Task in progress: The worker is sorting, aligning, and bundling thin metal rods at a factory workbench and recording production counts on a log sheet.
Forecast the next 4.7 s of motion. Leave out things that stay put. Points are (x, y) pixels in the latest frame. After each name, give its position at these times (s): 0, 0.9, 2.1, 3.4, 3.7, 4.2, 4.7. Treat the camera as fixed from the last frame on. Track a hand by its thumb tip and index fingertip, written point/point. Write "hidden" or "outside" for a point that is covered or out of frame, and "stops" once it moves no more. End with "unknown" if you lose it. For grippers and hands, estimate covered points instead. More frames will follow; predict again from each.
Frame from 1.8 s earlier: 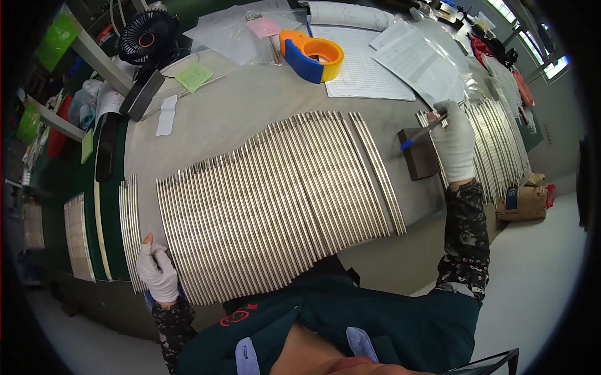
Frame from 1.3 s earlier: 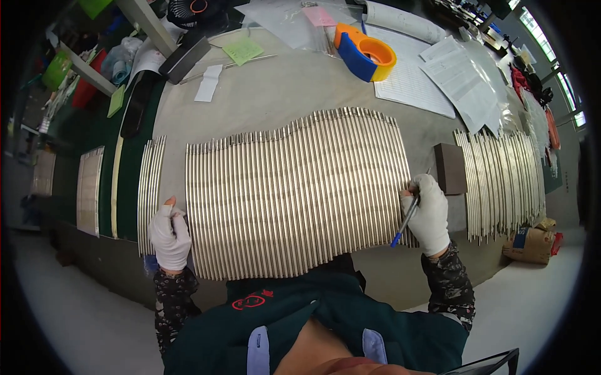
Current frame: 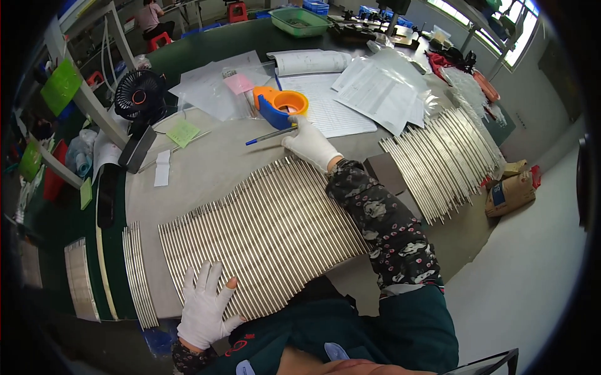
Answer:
dark brown sanding block: (385, 172) (385, 172) (385, 172) (385, 172) (385, 172) (382, 169) (411, 216)
bundle of thin metal rods: (315, 214) (308, 223) (327, 242) (339, 251) stops
left hand: (249, 320)/(236, 279) (273, 210)/(269, 179) (287, 228)/(297, 196) (347, 210)/(356, 206) (368, 213)/(368, 209) stops
right hand: (284, 138)/(291, 120) (300, 188)/(299, 154) (368, 249)/(373, 217) (394, 267)/(399, 272) (408, 258)/(413, 251) (377, 182)/(389, 154) (405, 232)/(409, 206)

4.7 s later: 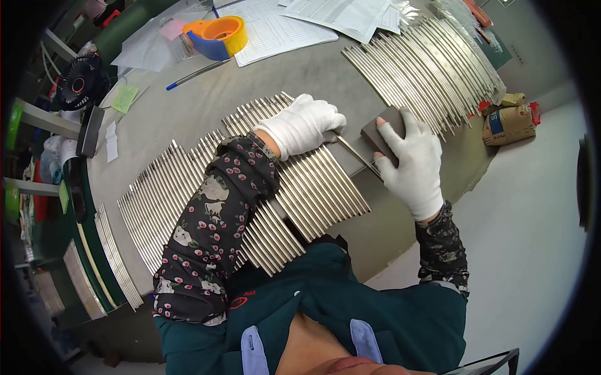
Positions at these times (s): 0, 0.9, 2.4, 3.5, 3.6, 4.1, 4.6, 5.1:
dark brown sanding block: (387, 134) (389, 134) (397, 153) (351, 89) (351, 89) (351, 89) (351, 89) hidden
bundle of thin metal rods: (300, 187) (300, 187) (300, 187) (284, 171) (281, 172) (280, 179) (299, 175) (250, 112)
single thin metal rod: (340, 140) (340, 139) (327, 141) hidden hidden hidden hidden hidden
left hand: (334, 137)/(334, 132) (334, 138)/(333, 132) (308, 134)/(324, 130) (236, 224)/(237, 214) (248, 228)/(249, 216) (248, 242)/(294, 210) (323, 198)/(340, 188) (288, 126)/(274, 72)
right hand: (383, 155)/(384, 122) (386, 154)/(387, 121) (391, 172)/(395, 138) (353, 180)/(343, 188) (343, 195)/(332, 196) (328, 224)/(302, 205) (338, 227)/(309, 224) (233, 162)/(236, 32)

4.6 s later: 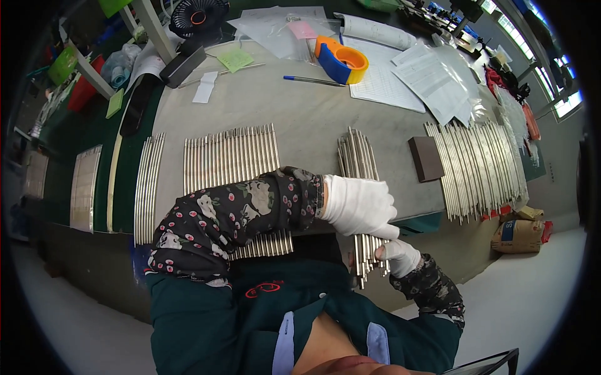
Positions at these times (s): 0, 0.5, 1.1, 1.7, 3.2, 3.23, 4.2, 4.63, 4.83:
dark brown sanding block: (425, 158) hidden hidden (476, 97) (452, 79) (435, 79) (413, 145) (406, 161) (406, 161)
bundle of thin metal rods: (362, 204) (371, 143) (368, 147) (390, 134) (375, 143) (372, 144) (375, 139) (397, 174) (389, 203)
left hand: (372, 229)/(387, 226) (383, 165)/(390, 124) (407, 145)/(403, 104) (427, 137)/(430, 99) (415, 135)/(418, 90) (414, 133)/(418, 94) (381, 156)/(386, 127) (377, 211)/(379, 189) (339, 247)/(345, 234)
right hand: (380, 253)/(350, 246) (380, 170)/(393, 87) (383, 140)/(389, 73) (480, 121)/(488, 91) (451, 98)/(455, 71) (440, 104)/(445, 74) (375, 128)/(382, 81) (437, 129)/(434, 122) (450, 153)/(443, 140)

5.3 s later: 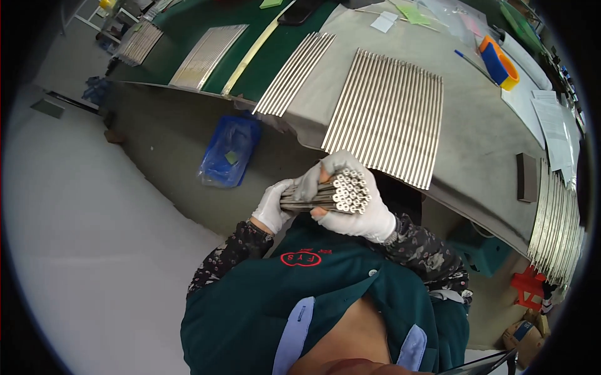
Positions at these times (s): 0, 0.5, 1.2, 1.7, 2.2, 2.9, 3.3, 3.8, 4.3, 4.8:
bundle of thin metal rods: (329, 195) (303, 206) (306, 208) (307, 208) (301, 207) (537, 125) (502, 109) (513, 114) stops
left hand: (288, 181)/(297, 183) (288, 201)/(298, 197) (290, 204)/(299, 202) (290, 206)/(297, 204) (284, 198)/(292, 198) (477, 100)/(471, 70) (531, 129)/(533, 93) (541, 124)/(539, 102) (534, 119)/(541, 93) (539, 113)/(544, 87)
right hand: (314, 222)/(324, 180) (294, 212)/(294, 192) (296, 212)/(297, 193) (296, 213)/(297, 193) (288, 216)/(291, 187) (514, 108)/(529, 92) (470, 100)/(491, 78) (511, 183)/(530, 173) unknown

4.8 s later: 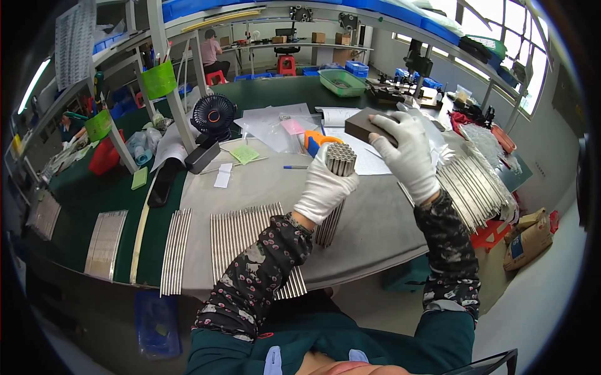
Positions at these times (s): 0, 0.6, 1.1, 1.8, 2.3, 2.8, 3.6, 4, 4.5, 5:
dark brown sanding block: (370, 127) (381, 175) (372, 201) stops
bundle of thin metal rods: (333, 191) (336, 184) (343, 198) (346, 186) (326, 183) (331, 189) (326, 190) (328, 189) stops
left hand: (357, 166)/(350, 144) (361, 174)/(352, 155) (367, 172)/(365, 157) (370, 165)/(369, 147) (359, 172)/(351, 154) (356, 183)/(348, 160) (348, 174)/(339, 156) (343, 172)/(331, 152) (345, 172)/(334, 155) (342, 170)/(338, 154)
right hand: (370, 139)/(372, 120) (382, 187)/(383, 173) (317, 164)/(310, 154) (321, 128)/(326, 139) (336, 175)/(327, 134) (341, 175)/(326, 140) (340, 165)/(336, 139) (343, 160)/(346, 150) (343, 158)/(345, 144) (341, 159)/(340, 137)

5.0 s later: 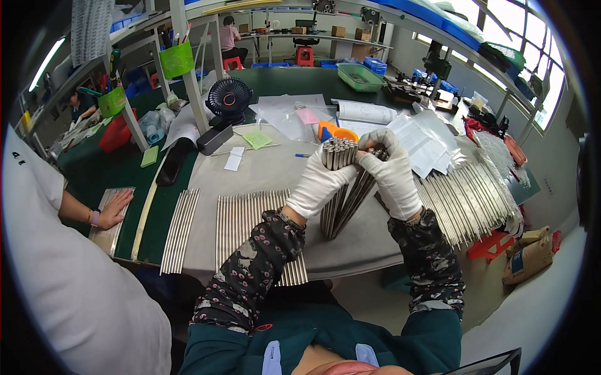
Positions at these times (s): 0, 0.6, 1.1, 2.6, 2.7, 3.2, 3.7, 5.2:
dark brown sanding block: (382, 202) (382, 202) (382, 202) (382, 202) (382, 202) (382, 202) (382, 202) (372, 135)
left hand: (357, 168)/(354, 150) (358, 167)/(354, 151) (357, 164)/(355, 151) (354, 166)/(356, 156) (354, 165)/(357, 157) (358, 171)/(359, 164) (364, 182)/(364, 167) (377, 179)/(373, 155)
right hand: (357, 155)/(358, 133) (354, 155)/(353, 138) (353, 150)/(352, 138) (350, 154)/(348, 137) (350, 155)/(345, 133) (351, 157)/(344, 142) (347, 167)/(344, 138) (392, 146)/(388, 122)

